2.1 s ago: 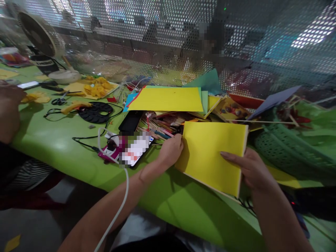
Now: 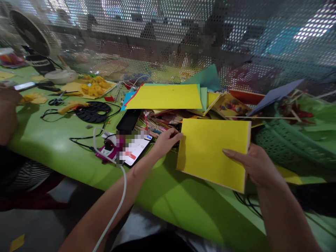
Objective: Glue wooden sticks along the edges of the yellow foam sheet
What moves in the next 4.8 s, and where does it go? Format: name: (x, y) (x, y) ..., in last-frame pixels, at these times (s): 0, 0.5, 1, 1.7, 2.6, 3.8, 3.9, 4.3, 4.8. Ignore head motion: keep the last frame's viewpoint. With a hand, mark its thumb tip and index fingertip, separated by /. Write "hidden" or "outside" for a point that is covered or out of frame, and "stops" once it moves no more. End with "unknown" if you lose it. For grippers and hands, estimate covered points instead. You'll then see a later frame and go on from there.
right hand: (223, 150)/(222, 146) (221, 152)/(219, 147) (223, 152)/(220, 147) (220, 152)/(218, 147) (222, 152)/(220, 147) (231, 148)/(228, 144) (229, 149)/(227, 144) (223, 152)/(221, 146) (219, 152)/(217, 147)

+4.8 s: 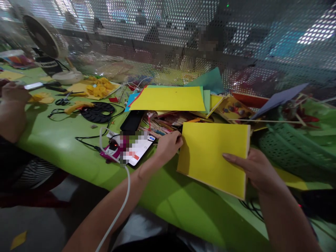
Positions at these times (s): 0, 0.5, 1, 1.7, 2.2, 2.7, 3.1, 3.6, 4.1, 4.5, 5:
left hand: (179, 139)/(180, 142) (182, 134)/(181, 142) (179, 139)/(180, 140) (183, 133)/(180, 140) (179, 138)/(180, 140) (178, 138)/(180, 141) (181, 132)/(179, 140) (179, 137)/(180, 141) (177, 139)/(179, 141) (177, 138)/(179, 140) (179, 132)/(179, 139)

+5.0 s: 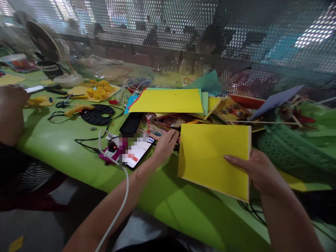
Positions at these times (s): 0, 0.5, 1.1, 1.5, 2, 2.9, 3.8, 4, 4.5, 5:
right hand: (224, 156)/(221, 152) (225, 155)/(223, 152) (220, 157)/(217, 152) (222, 156)/(220, 152) (219, 157)/(217, 152) stops

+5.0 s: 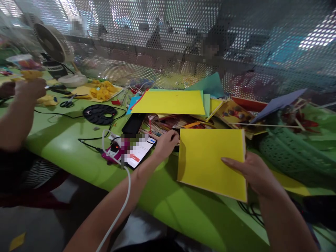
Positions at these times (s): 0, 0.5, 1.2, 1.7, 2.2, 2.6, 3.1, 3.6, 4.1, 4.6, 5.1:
yellow foam sheet edged with wooden sticks: (212, 162) (223, 154) (220, 153) (222, 153) (223, 153) (220, 154) (223, 152) (222, 153) (222, 153) (222, 153) (214, 160)
left hand: (176, 136)/(177, 141) (182, 138)/(180, 140) (188, 145)/(184, 148) (182, 146)/(181, 149) (188, 145)/(184, 148) (183, 146)/(181, 149) (188, 142)/(183, 147) (184, 144)/(181, 148) (184, 144)/(183, 148) (194, 198)/(204, 194) (182, 137)/(179, 139)
right hand: (221, 159)/(218, 153) (232, 153)/(231, 147) (229, 152)/(229, 148) (231, 152)/(232, 147) (230, 152)/(231, 147) (228, 152)/(229, 147) (233, 153)/(233, 146) (230, 154)/(231, 147) (231, 154)/(232, 147) (233, 152)/(232, 147) (223, 159)/(222, 155)

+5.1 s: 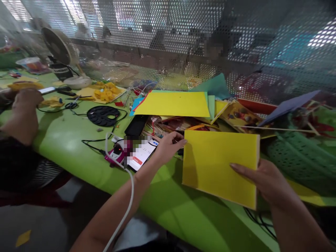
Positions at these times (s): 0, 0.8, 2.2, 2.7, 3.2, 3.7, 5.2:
yellow foam sheet edged with wooden sticks: (220, 166) (219, 169) (217, 168) (202, 177) (201, 200) stops
left hand: (186, 140)/(184, 142) (180, 142)/(181, 146) (181, 138)/(180, 145) (188, 146)/(188, 147) (199, 160)/(204, 158) (197, 161)/(206, 159) (195, 162)/(205, 165)
right hand: (230, 165)/(229, 160) (229, 168)/(228, 162) (228, 164)/(226, 161) (238, 160)/(233, 151) (199, 153)/(199, 146) (201, 154)/(204, 156) (202, 155)/(203, 158)

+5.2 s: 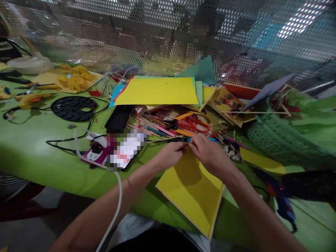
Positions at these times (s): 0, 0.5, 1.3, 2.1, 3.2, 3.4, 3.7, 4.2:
left hand: (184, 152)/(195, 153) (187, 152)/(196, 148) (187, 152)/(195, 149) (187, 153)/(195, 152) (187, 153)/(196, 150) (187, 153)/(196, 150) (186, 154)/(196, 150) (187, 155)/(197, 147)
right hand: (191, 144)/(192, 147) (192, 143)/(192, 136) (193, 144)/(191, 144) (195, 144)/(192, 145) (195, 143)/(194, 145) (196, 143)/(194, 145) stops

